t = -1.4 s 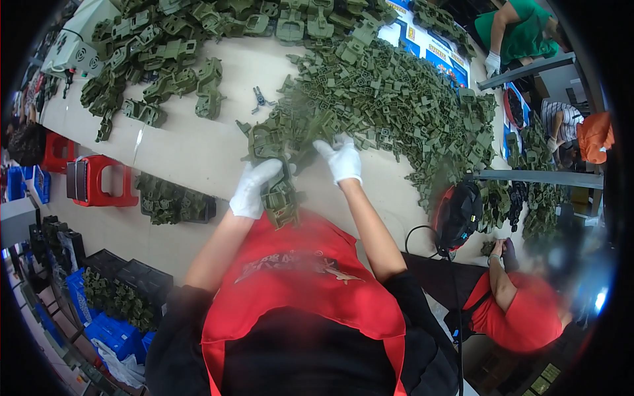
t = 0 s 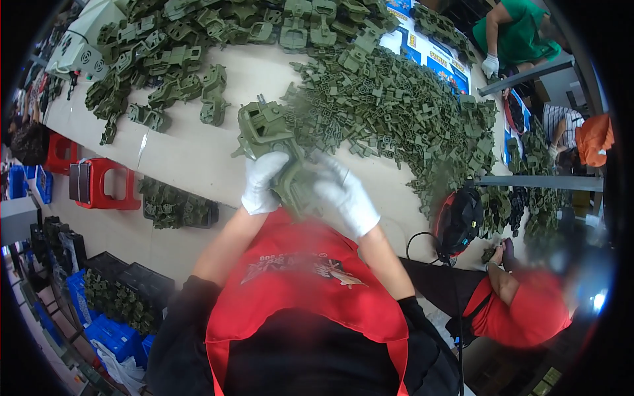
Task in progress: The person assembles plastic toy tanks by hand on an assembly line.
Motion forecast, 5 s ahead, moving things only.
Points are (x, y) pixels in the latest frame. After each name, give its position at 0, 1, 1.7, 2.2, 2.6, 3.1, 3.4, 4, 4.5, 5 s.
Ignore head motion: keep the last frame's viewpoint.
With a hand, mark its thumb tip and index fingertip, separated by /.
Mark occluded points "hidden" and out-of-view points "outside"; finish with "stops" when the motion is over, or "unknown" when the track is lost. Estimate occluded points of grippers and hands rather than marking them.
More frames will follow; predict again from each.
olive green plastic toy vehicle body: (279, 158) (318, 212) (311, 207) (314, 208) (297, 215) (306, 216) (311, 208) (476, 131) (488, 139) (488, 139)
olive green plastic toy vehicle body: (213, 96) (213, 96) (213, 96) (213, 96) (213, 96) (213, 96) (213, 96) (213, 96) (201, 89) (314, 151)
left hand: (280, 157)/(286, 135) (311, 243)/(305, 192) (317, 230)/(308, 201) (297, 224)/(291, 192) (303, 229)/(295, 199) (311, 231)/(306, 200) (308, 226)/(305, 183) (297, 151)/(277, 132) (226, 110)/(201, 94) (306, 145)/(277, 122)
right hand: (310, 183)/(316, 154) (336, 239)/(330, 202) (318, 219)/(322, 192) (358, 199)/(364, 181) (301, 220)/(299, 196) (312, 223)/(311, 200) (314, 240)/(318, 189) (485, 129)/(470, 124) (422, 115)/(418, 111) (331, 162)/(327, 144)

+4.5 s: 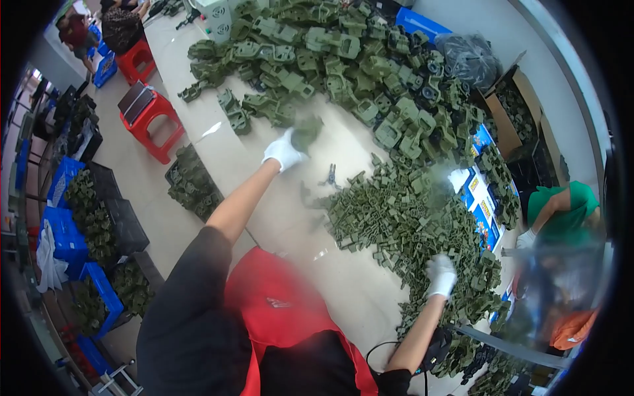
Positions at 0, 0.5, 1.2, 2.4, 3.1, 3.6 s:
olive green plastic toy vehicle body: (305, 133) (355, 248) (343, 244) (376, 239) (369, 244) (328, 261)
left hand: (311, 163)/(300, 133) (355, 243)/(343, 205) (325, 229)/(344, 226) (371, 252)/(379, 227) (367, 257)/(374, 235) (328, 261)/(338, 248)
right hand: (449, 265)/(448, 260) (359, 261)/(365, 245) (378, 253)/(385, 247) (392, 244)/(393, 247) (385, 246)/(388, 248) (379, 260)/(387, 256)

